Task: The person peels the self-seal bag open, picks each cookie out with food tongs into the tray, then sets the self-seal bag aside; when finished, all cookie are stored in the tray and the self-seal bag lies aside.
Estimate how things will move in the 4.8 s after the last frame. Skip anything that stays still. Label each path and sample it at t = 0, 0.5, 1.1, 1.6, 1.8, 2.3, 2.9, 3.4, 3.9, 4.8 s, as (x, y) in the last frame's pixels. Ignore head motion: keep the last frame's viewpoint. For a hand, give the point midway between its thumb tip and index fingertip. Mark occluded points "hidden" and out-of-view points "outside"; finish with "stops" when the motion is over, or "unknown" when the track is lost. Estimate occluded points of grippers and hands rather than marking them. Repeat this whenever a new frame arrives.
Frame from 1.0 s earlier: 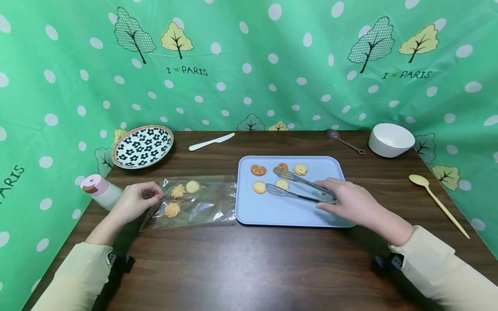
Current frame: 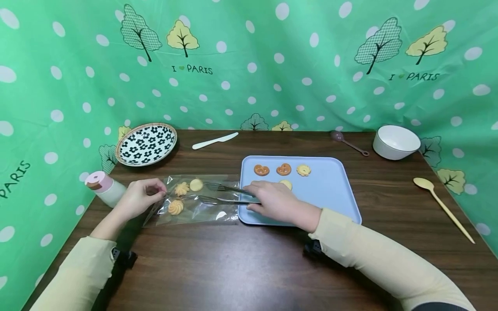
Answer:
metal food tongs: (233, 195) (219, 194) (213, 191) (222, 196) (224, 200) (223, 200) (257, 193) (316, 194) (335, 195) (258, 195)
plain round cookie: (196, 185) (196, 185) (194, 182) (200, 192) (202, 195) (202, 196) (228, 187) (287, 182) (307, 184) (306, 186)
right hand: (252, 199) (239, 195) (233, 193) (241, 199) (244, 203) (244, 203) (277, 201) (339, 205) (359, 209) (276, 201)

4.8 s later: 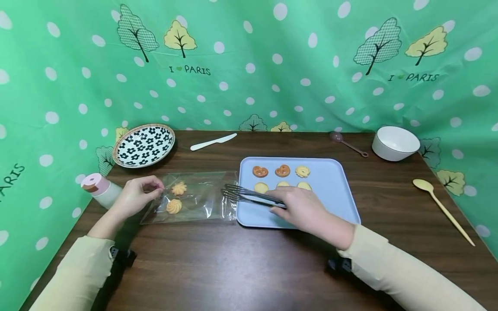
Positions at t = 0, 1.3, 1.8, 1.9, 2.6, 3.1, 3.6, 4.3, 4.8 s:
metal food tongs: (256, 197) (202, 189) (203, 189) (204, 189) (236, 191) (270, 199) (292, 216) (274, 201) (225, 203)
flower-shaped cookie: (179, 188) (179, 188) (182, 188) (183, 188) (209, 189) (240, 195) (261, 211) (261, 216) (261, 216)
right hand: (275, 203) (220, 191) (221, 192) (222, 192) (255, 197) (292, 207) (313, 223) (296, 209) (245, 204)

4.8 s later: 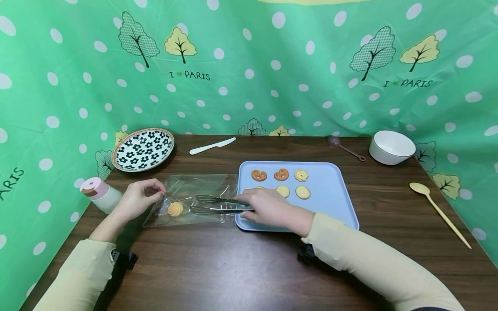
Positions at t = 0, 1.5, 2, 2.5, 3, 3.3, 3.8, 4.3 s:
metal food tongs: (224, 206) (214, 202) (212, 202) (218, 199) (257, 201) (294, 210) (314, 219) (330, 205)
swirl butter cookie: (175, 209) (186, 206) (188, 205) (192, 203) (227, 201) (262, 205) (282, 212) (283, 214)
right hand: (244, 207) (234, 203) (233, 203) (237, 203) (278, 206) (316, 216) (337, 226) (349, 218)

